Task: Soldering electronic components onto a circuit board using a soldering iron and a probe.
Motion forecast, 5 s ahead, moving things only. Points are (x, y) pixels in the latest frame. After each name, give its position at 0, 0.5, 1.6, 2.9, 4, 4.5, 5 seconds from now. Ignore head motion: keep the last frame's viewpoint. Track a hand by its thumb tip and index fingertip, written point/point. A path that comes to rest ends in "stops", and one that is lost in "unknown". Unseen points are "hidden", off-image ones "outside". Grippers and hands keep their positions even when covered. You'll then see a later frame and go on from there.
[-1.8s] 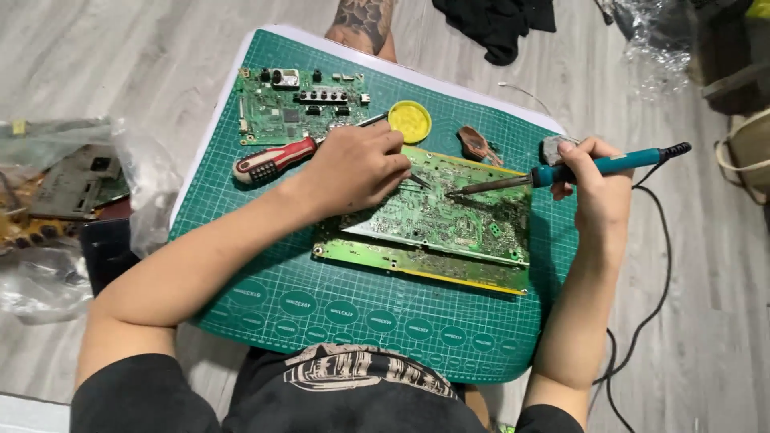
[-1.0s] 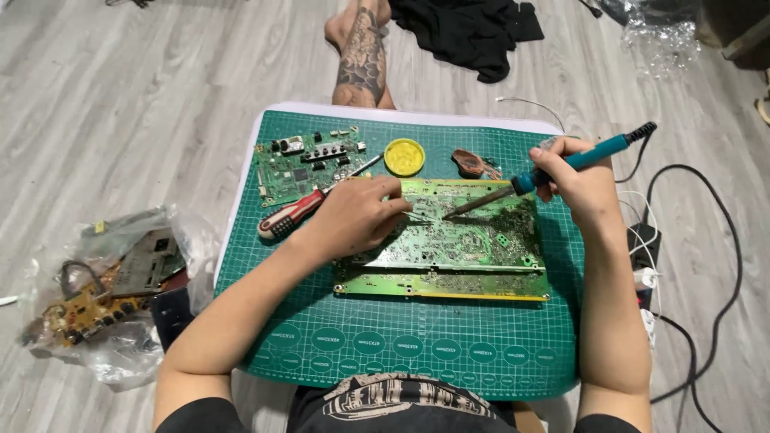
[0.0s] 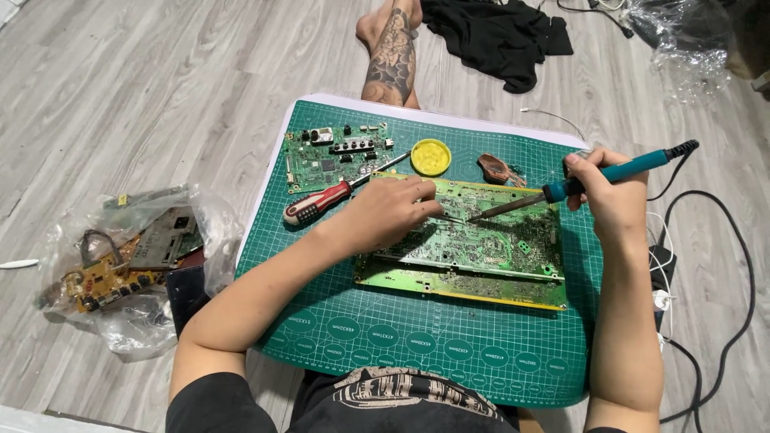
thin metal tweezer probe: (445, 218) (442, 214) (441, 215) (438, 217) (429, 217) stops
left hand: (423, 209)/(436, 205) (422, 207)/(440, 199) (420, 206)/(436, 201) (416, 211)/(426, 207) (402, 216)/(412, 206) (414, 216)/(413, 212) (415, 222)/(411, 218)

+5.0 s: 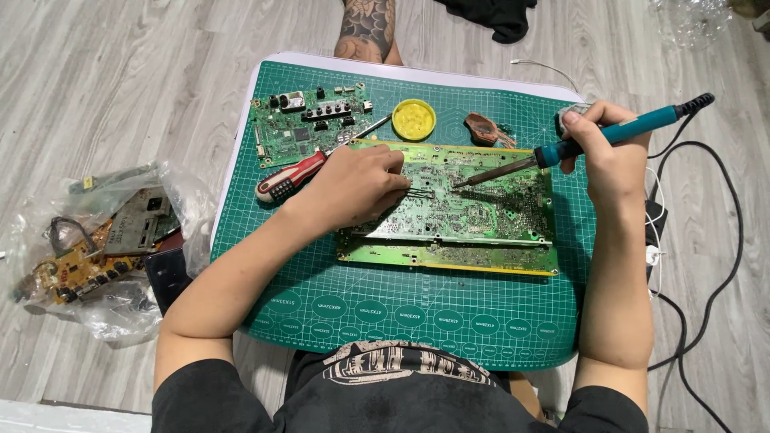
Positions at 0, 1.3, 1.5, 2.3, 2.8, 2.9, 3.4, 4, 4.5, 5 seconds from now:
left hand: (400, 192)/(396, 187) (390, 187)/(404, 181) (390, 185)/(404, 179) (394, 188)/(398, 183) (394, 189)/(390, 183) (394, 189)/(392, 185) (386, 188)/(400, 184) (390, 191)/(412, 186) (384, 187)/(412, 181) (390, 190)/(409, 184)

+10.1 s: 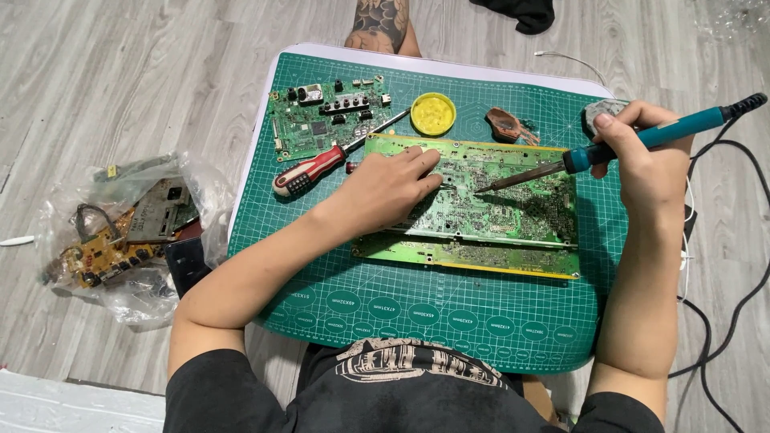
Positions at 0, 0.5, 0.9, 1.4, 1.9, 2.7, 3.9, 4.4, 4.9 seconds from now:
left hand: (417, 189)/(424, 176) (421, 187)/(431, 173) (421, 183)/(436, 170) (421, 179)/(436, 165) (418, 182)/(429, 168) (416, 189)/(432, 170) (424, 191)/(428, 181) (434, 184)/(438, 177) (430, 182)/(433, 177)

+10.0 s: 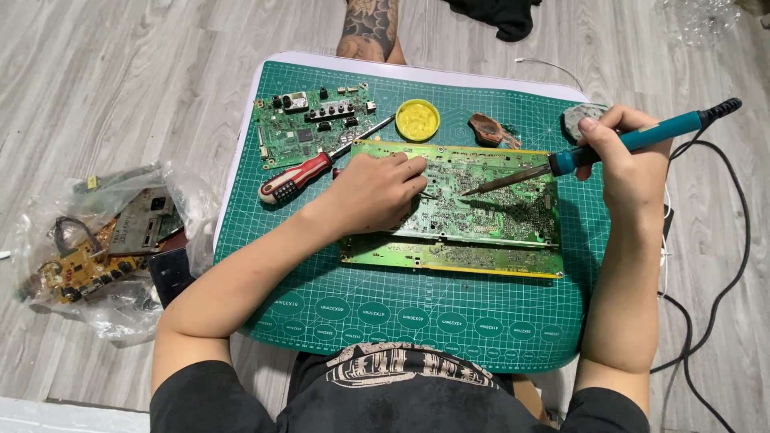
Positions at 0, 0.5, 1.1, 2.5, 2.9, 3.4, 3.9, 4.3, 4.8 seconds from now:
left hand: (412, 192)/(408, 183) (413, 189)/(407, 183) (411, 188)/(407, 182) (408, 188)/(407, 175) (406, 185)/(407, 176) (406, 180)/(405, 172) (400, 185)/(409, 173) (402, 179)/(408, 169) (400, 175)/(404, 169)

